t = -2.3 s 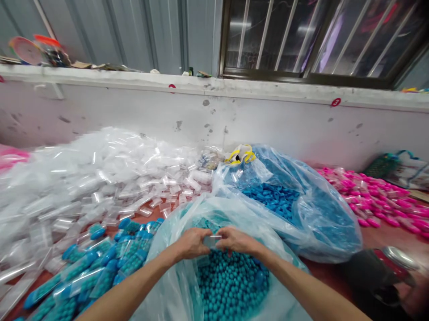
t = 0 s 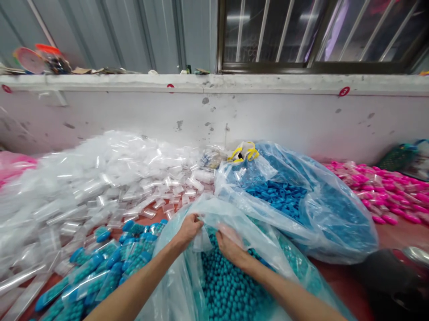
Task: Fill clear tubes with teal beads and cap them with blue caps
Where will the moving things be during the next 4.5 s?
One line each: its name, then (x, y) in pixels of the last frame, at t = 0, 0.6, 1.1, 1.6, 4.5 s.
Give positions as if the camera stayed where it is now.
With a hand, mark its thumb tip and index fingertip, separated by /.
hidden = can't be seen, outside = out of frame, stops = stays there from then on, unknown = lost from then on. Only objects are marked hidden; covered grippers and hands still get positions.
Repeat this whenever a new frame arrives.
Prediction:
clear plastic tube: hidden (209, 234) (212, 225) (210, 236) hidden
left hand: (203, 224)/(207, 220) (212, 221)/(215, 220) (201, 211)/(204, 208) (203, 242)/(212, 226) (208, 231)/(203, 214)
right hand: (208, 237)/(204, 233) (205, 240)/(207, 236) (217, 240)/(216, 223) (212, 232)/(207, 238) (230, 232)/(225, 229)

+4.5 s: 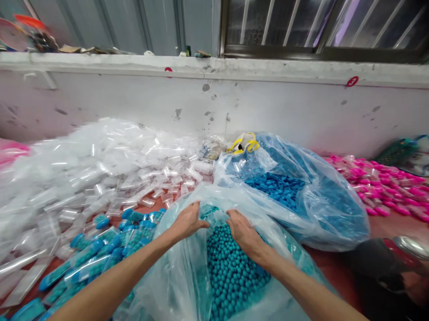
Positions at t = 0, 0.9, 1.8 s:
clear plastic tube: hidden (198, 239) (206, 230)
left hand: (207, 221)/(202, 204) (186, 235)/(196, 228) (201, 241)/(206, 236)
right hand: (230, 221)/(224, 219) (203, 252)/(203, 252) (218, 242)/(210, 238)

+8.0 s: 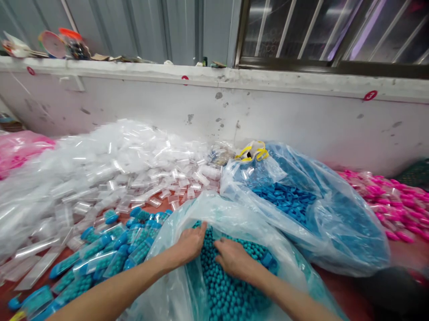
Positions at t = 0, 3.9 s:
left hand: (197, 243)/(206, 226) (200, 237)/(194, 220)
right hand: (220, 257)/(213, 251) (222, 221)/(218, 221)

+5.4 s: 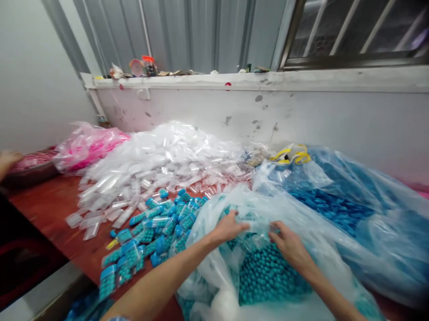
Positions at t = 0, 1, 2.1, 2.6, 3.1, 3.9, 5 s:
translucent plastic bag of teal beads: (261, 261) (264, 268) (264, 269) (261, 271) (261, 272) (261, 268) (261, 268)
left hand: (246, 217)/(239, 213) (235, 206)/(231, 212) (258, 245)/(252, 216) (258, 243)/(253, 217) (240, 240)/(240, 211) (243, 250)/(243, 236) (253, 257)/(260, 251)
right hand: (270, 235)/(267, 228) (265, 238)/(260, 230) (259, 233)/(260, 239) (259, 240)/(248, 232) (267, 233)/(257, 230) (258, 241)/(245, 225) (253, 257)/(248, 241)

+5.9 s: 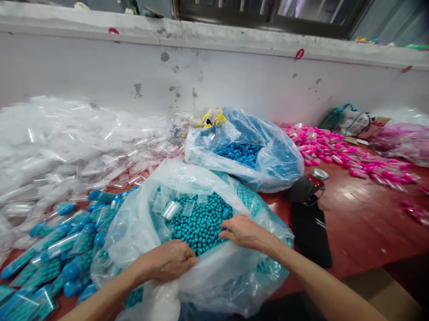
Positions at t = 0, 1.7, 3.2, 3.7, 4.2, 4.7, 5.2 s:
translucent plastic bag of teal beads: (194, 241) (192, 227) (192, 234) (194, 230) (191, 232) (188, 234) (188, 234)
left hand: (198, 259)/(189, 278) (182, 211)/(184, 208) (206, 219)/(207, 217) (207, 223)/(210, 218) (205, 221)/(208, 218) (194, 223)/(195, 222) (195, 220)/(194, 219)

